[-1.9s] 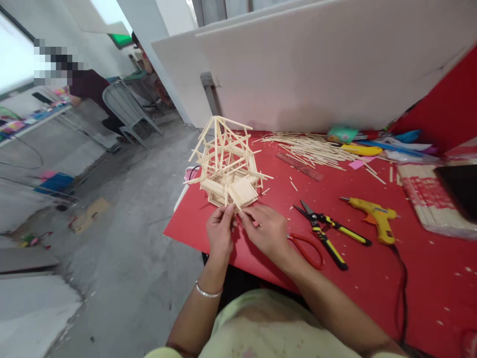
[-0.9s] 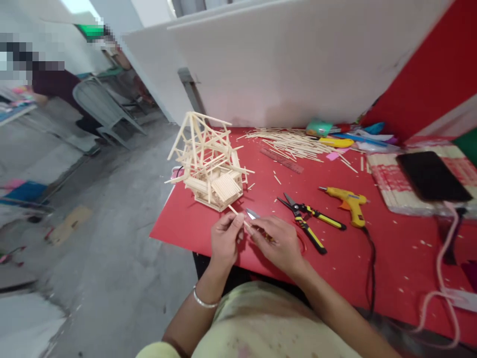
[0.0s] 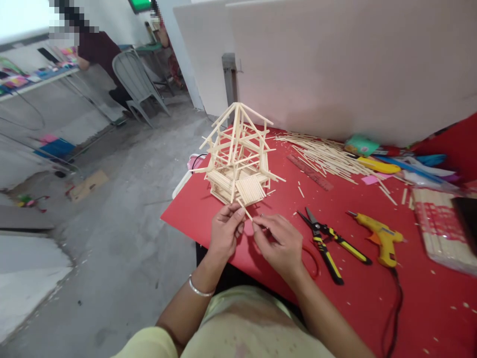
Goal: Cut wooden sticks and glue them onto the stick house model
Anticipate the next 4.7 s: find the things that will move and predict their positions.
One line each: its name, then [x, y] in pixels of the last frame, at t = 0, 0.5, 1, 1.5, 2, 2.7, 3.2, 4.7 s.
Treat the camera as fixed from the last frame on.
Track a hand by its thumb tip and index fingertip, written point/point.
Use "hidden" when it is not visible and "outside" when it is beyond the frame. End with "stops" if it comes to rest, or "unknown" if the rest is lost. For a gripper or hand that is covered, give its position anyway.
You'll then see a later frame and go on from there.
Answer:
short wooden stick: [247, 212] [256, 226] [244, 211] [241, 198] stops
left hand: [243, 210]/[241, 210] [248, 224]/[246, 228] [250, 222]/[253, 232] [228, 203]/[229, 209] [239, 196]/[235, 204] [233, 205]/[230, 213] stops
right hand: [258, 227]/[252, 221] [267, 227]/[263, 224] [252, 223]/[246, 225] [247, 211]/[246, 217] [247, 209]/[244, 211] [248, 206]/[246, 211] stops

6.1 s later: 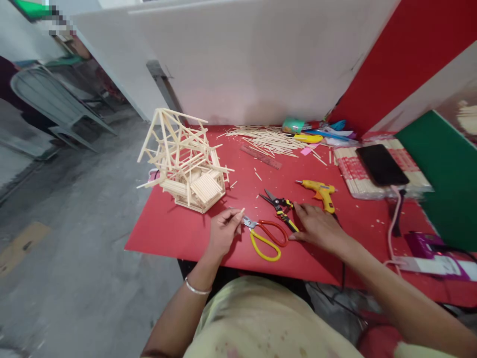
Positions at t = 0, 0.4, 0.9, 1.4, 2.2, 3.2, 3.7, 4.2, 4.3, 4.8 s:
short wooden stick: [237, 215] [237, 210] [237, 215] [241, 221] [249, 228] [239, 217] [243, 211] stops
black and yellow snips: [282, 207] [294, 208] [263, 216] [266, 223] [271, 228] [270, 227] [269, 229] [271, 232] [272, 224] [276, 206]
left hand: [242, 215]/[244, 216] [242, 209]/[243, 210] [245, 212]/[247, 219] [250, 218]/[251, 230] [255, 232]/[259, 236] [248, 217]/[247, 217] [247, 214]/[246, 214] [249, 210]/[249, 213] [249, 208]/[249, 212] [250, 209]/[249, 206]
right hand: [292, 233]/[295, 206] [298, 225]/[294, 213] [276, 233]/[271, 211] [275, 239]/[269, 221] [282, 243]/[271, 226] [279, 245]/[274, 233] [280, 249]/[276, 236] [283, 260]/[273, 250] [284, 246]/[279, 235] [283, 222]/[290, 203]

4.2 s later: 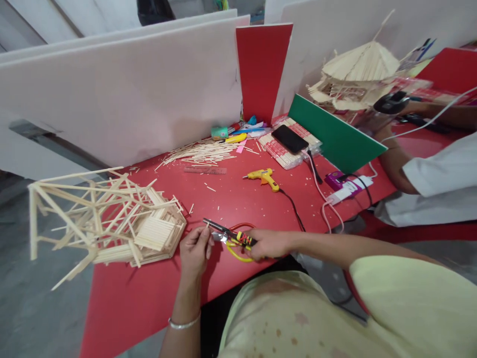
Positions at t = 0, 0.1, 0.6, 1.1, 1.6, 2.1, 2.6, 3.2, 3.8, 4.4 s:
short wooden stick: [205, 229] [206, 228] [205, 229] [208, 228] [202, 233] [197, 236] [197, 240] hidden hidden hidden
black and yellow snips: [237, 237] [237, 228] [235, 208] [235, 217] [240, 203] [245, 202] stops
scissors with red and yellow handles: [234, 245] [234, 245] [234, 245] [234, 245] [234, 245] [229, 242] [248, 235] [237, 246] stops
left hand: [209, 229]/[212, 231] [210, 227]/[212, 229] [209, 228]/[210, 224] [213, 226]/[214, 225] [207, 229]/[210, 229] [203, 234]/[202, 234] [203, 238]/[201, 238] [210, 242]/[210, 240] [210, 245]/[211, 244] [208, 243]/[212, 245]
right hand: [256, 257]/[245, 252] [253, 242]/[247, 234] [246, 220]/[244, 200] [244, 230]/[238, 210] [244, 216]/[248, 199] [239, 245]/[229, 233] [249, 243]/[244, 226] [231, 260]/[229, 233] [230, 264]/[228, 239] [231, 263]/[228, 241]

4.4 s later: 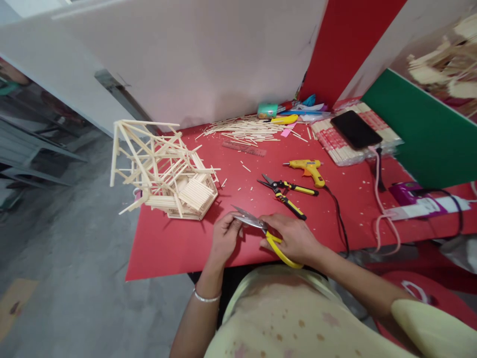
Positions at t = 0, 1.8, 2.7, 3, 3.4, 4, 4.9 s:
yellow hot glue gun: [308, 167] hidden [204, 172] [202, 173] [200, 175] [198, 175] [197, 178]
left hand: [242, 218]/[245, 221] [198, 223]/[202, 224] stops

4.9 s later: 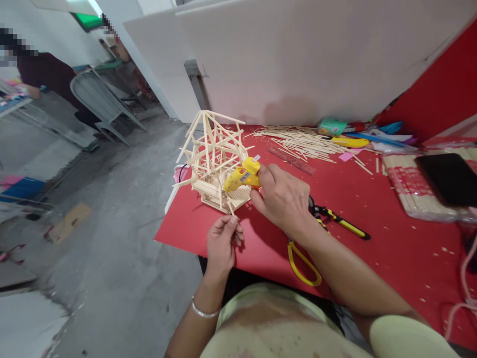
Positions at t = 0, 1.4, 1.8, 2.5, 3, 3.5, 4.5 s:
short wooden stick: [231, 209] [228, 204] stops
yellow hot glue gun: [245, 176] [246, 172] [245, 173] [250, 177] [255, 184] [261, 189] [254, 183]
left hand: [236, 218]/[235, 223] [231, 212]/[232, 218] stops
right hand: [258, 186]/[258, 168] [259, 183]/[260, 167] [259, 183]/[260, 170] [264, 188]/[265, 174] [268, 193]/[270, 181] [273, 198]/[275, 185] [268, 192]/[269, 179]

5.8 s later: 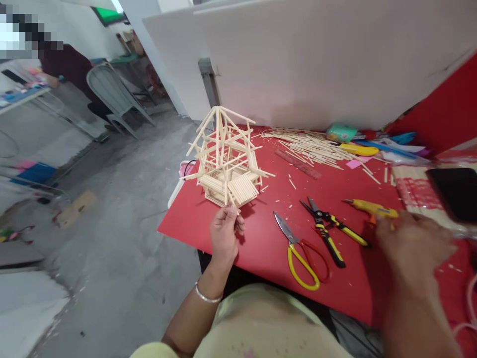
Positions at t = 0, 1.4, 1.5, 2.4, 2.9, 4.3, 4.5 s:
left hand: [235, 207]/[237, 213] [229, 207]/[230, 203] [228, 207]/[230, 202] [229, 206]/[231, 203] [229, 206]/[231, 203] [229, 206]/[229, 202] [227, 211]/[223, 208]

